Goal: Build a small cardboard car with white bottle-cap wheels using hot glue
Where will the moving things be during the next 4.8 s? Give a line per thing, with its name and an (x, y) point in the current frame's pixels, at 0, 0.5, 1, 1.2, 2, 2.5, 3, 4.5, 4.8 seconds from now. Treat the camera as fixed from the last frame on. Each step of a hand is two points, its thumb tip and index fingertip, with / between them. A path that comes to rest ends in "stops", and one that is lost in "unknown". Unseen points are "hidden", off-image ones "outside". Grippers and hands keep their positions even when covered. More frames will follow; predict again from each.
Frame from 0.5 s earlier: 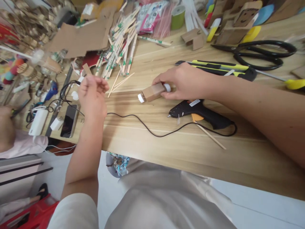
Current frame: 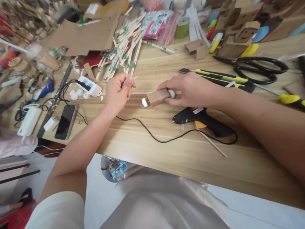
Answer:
left hand: (136, 71)/(131, 89) (153, 99)/(148, 84) (152, 105)/(156, 93) (152, 105)/(155, 93) (150, 104)/(154, 90) stops

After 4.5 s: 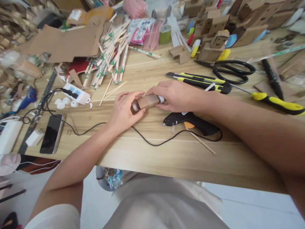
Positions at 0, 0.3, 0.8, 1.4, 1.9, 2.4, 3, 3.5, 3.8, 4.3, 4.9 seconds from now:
cardboard axle assembly with white wheels: (148, 103) (148, 103) (148, 103) (148, 95) (143, 98) (145, 96) (142, 96) (144, 98) (145, 99) (146, 98) (147, 96)
folded cardboard car body: (147, 101) (147, 101) (147, 101) (148, 93) (143, 93) (145, 94) (143, 96) (142, 97) (142, 98) (143, 96) (143, 95)
left hand: (141, 109)/(143, 95) (141, 109)/(143, 95) (141, 109)/(144, 94) (139, 98)/(138, 85) (136, 94)/(134, 82) (141, 101)/(140, 83) (137, 103)/(141, 90) (140, 101)/(141, 92) (140, 100)/(142, 94) (142, 98)/(143, 97) (142, 99)/(143, 96)
right hand: (154, 103)/(143, 97) (155, 104)/(143, 98) (152, 104)/(144, 99) (146, 103)/(149, 93) (150, 92)/(150, 99) (157, 87)/(159, 93) (154, 98)/(144, 88) (154, 95)/(151, 91) (154, 95)/(149, 91) (152, 95)/(146, 91) (186, 121)/(204, 123)

